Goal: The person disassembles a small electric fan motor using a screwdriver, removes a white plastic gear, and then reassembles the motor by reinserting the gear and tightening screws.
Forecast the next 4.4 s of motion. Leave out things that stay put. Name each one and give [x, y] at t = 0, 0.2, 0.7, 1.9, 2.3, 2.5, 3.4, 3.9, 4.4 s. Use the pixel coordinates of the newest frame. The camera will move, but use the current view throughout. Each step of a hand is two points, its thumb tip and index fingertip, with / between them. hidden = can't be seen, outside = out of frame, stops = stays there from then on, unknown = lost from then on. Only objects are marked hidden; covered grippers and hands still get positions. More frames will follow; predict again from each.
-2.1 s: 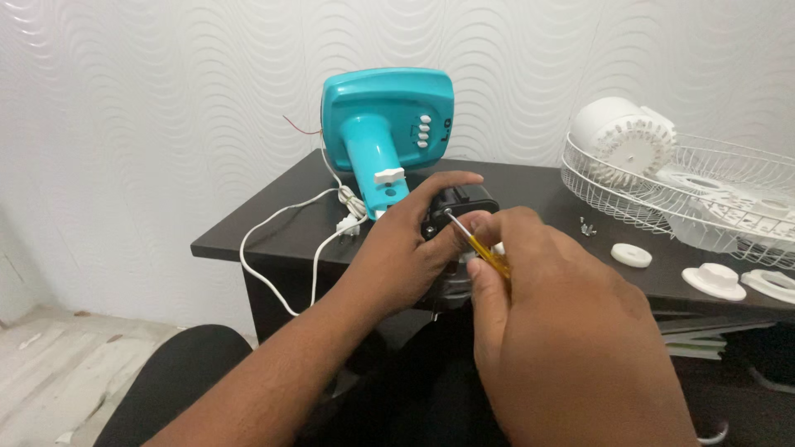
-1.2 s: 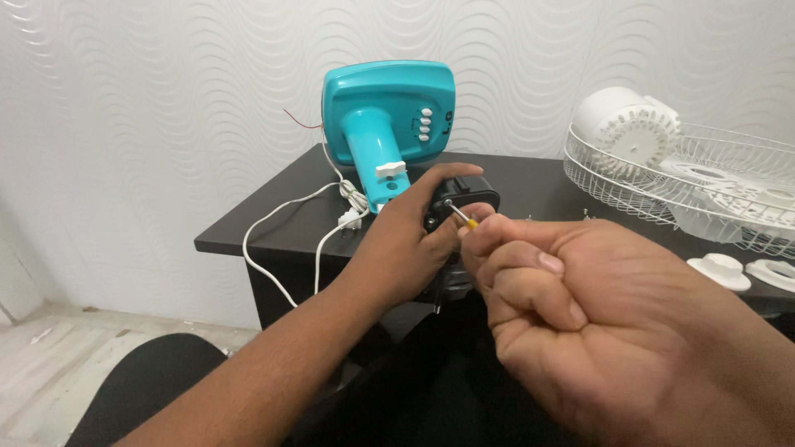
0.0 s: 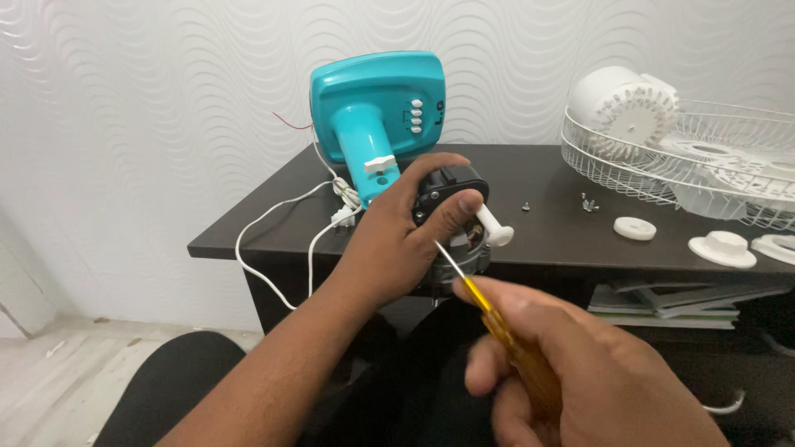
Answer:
yellow-handled screwdriver: [494, 320] [531, 326] [542, 303] [507, 266] stops
fan motor with black gearbox: [455, 228] [448, 226] [439, 227] [428, 230] stops
left hand: [481, 192]/[467, 165] [469, 190]/[458, 166] [447, 193]/[443, 168] [424, 202]/[427, 172] [429, 203]/[431, 173] [430, 200]/[432, 172] [429, 198]/[431, 171] [426, 201]/[428, 173] [433, 197]/[434, 169]
right hand: [514, 293]/[471, 294] [545, 353]/[543, 343] [530, 324]/[531, 286] [501, 288]/[494, 238] [500, 285]/[493, 241] [501, 286]/[494, 239] [496, 285]/[494, 242] [493, 288]/[493, 243] [497, 277]/[491, 239]

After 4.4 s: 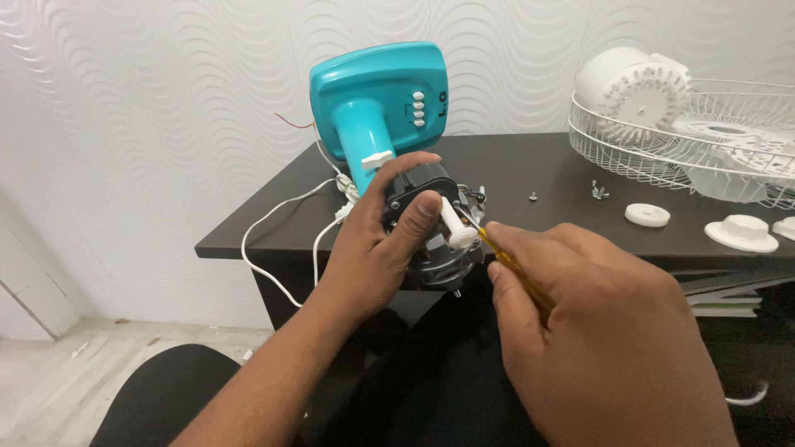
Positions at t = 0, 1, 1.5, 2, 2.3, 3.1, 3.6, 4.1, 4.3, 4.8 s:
yellow-handled screwdriver: [507, 260] [517, 264] [526, 273] [509, 244] [534, 254] [553, 246] [526, 233] [552, 248] [547, 243] [546, 250]
left hand: [433, 192]/[436, 164] [438, 199]/[437, 168] [445, 196]/[443, 169] [454, 196]/[448, 165] [459, 199]/[450, 169] [454, 192]/[448, 166] [454, 193]/[450, 166] stops
right hand: [501, 272]/[495, 234] [508, 281]/[507, 236] [501, 252]/[497, 263] [531, 250]/[533, 264] [543, 271]/[562, 260] [561, 263]/[585, 229] [563, 254]/[566, 255] [547, 256]/[577, 238] [553, 250]/[570, 252] [536, 260]/[563, 233]

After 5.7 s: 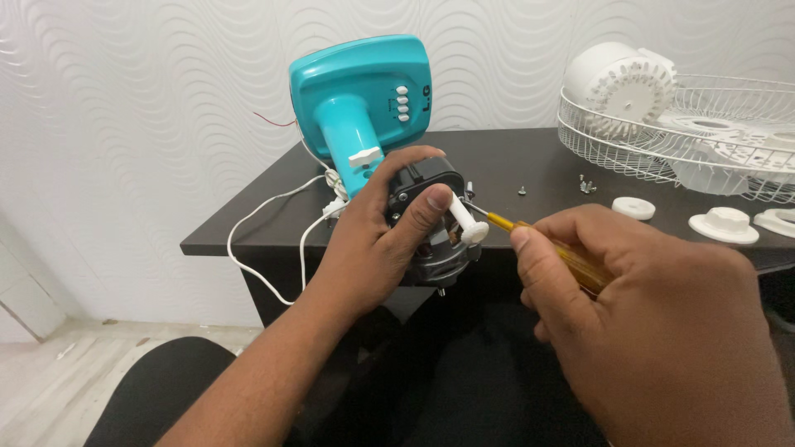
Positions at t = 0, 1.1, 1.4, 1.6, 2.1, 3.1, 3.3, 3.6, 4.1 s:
yellow-handled screwdriver: [547, 246] [536, 236] [536, 232] [553, 238] [534, 236] [550, 232] [534, 232] [537, 227] [550, 230]
right hand: [536, 239]/[545, 254] [513, 242]/[548, 207] [526, 242]/[551, 239] [529, 228]/[545, 249] [514, 238]/[547, 225] [528, 231]/[539, 244] [518, 247]/[559, 209] [526, 243]/[548, 219] [523, 226]/[542, 235]

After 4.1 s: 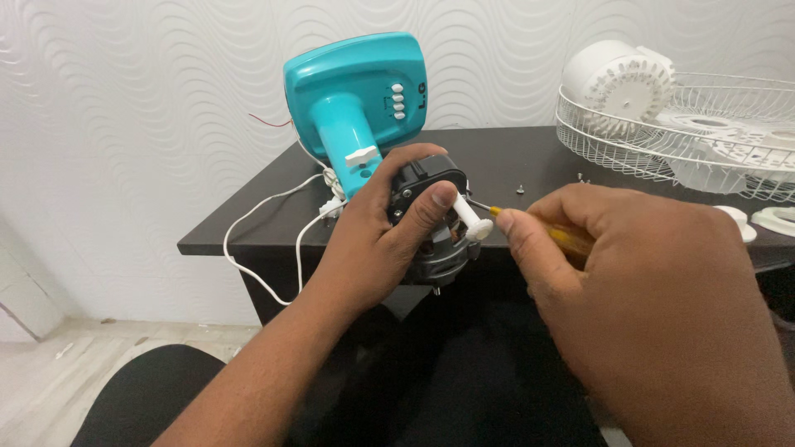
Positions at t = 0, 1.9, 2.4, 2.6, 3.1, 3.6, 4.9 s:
right hand: [519, 228]/[539, 237] [527, 234]/[539, 239] [526, 235]/[538, 238] [526, 234]/[538, 235] [539, 251]/[556, 231] [525, 243]/[537, 237] [532, 219]/[553, 196]

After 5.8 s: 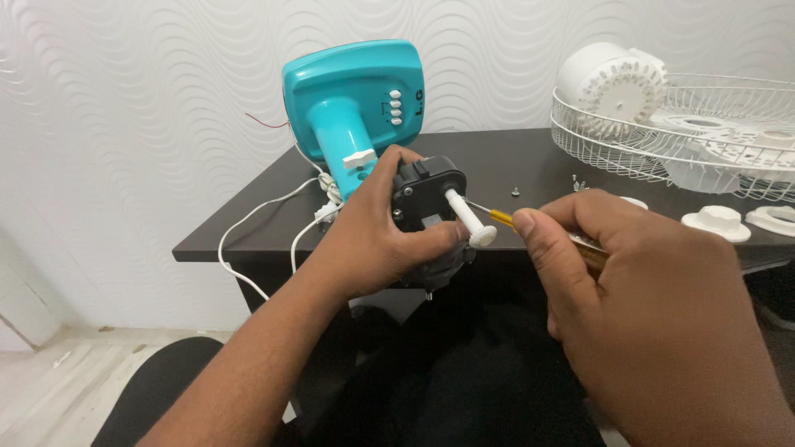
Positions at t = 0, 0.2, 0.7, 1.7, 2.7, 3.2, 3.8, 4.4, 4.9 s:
yellow-handled screwdriver: [547, 236] [533, 242] [537, 235] [554, 248] [526, 376] [515, 354] [485, 199] [494, 193] [514, 177]
fan motor with black gearbox: [434, 221] [433, 221] [435, 220] [412, 225] [411, 226] [412, 226] [408, 227] [404, 231] [401, 235]
left hand: [464, 235]/[430, 181] [462, 236]/[428, 176] [467, 236]/[432, 177] [427, 216]/[405, 149] [417, 217]/[409, 194] [419, 216]/[415, 193] [423, 226]/[412, 196] [422, 228]/[398, 220] [418, 233]/[399, 225]
right hand: [541, 243]/[554, 255] [523, 256]/[547, 227] [533, 252]/[566, 234] [556, 303]/[532, 269] [505, 414]/[506, 375] [498, 394]/[523, 323] [452, 202]/[447, 203] [453, 206]/[451, 203] [471, 180]/[462, 182]

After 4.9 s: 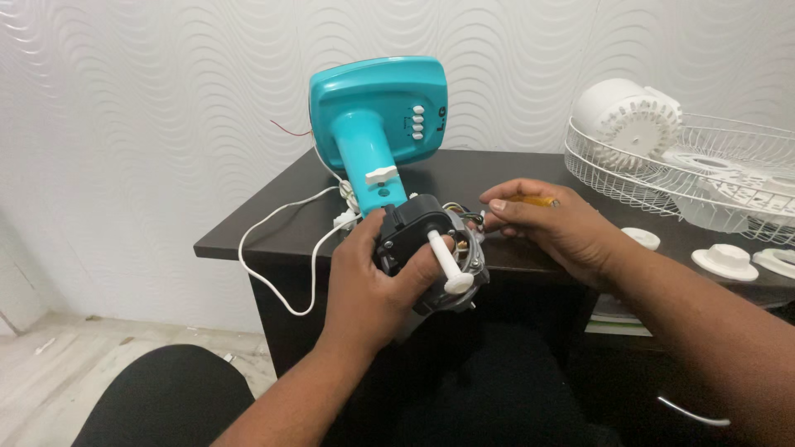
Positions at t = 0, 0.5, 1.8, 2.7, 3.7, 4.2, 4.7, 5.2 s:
yellow-handled screwdriver: [534, 202] [497, 230] [495, 193] [526, 200] [533, 198] [533, 199] [558, 182] [555, 185]
fan motor with black gearbox: [431, 251] [422, 242] [413, 203] [408, 207] [410, 205] [412, 205] [419, 202] [422, 202]
teal fan base: [376, 119] [376, 119] [439, 113] [455, 107] stops
left hand: [448, 251]/[424, 241] [421, 223]/[415, 213] [391, 179]/[378, 173] [361, 209]/[347, 171] [362, 205]/[364, 169] [368, 207]/[357, 172] [389, 223]/[348, 181] [532, 317]/[473, 235]
right hand: [494, 202]/[481, 203] [475, 265]/[456, 227] [463, 223]/[474, 235] [488, 218]/[486, 212] [494, 220]/[494, 214] [489, 220]/[492, 215] [493, 212]/[505, 210] [496, 210]/[504, 211]

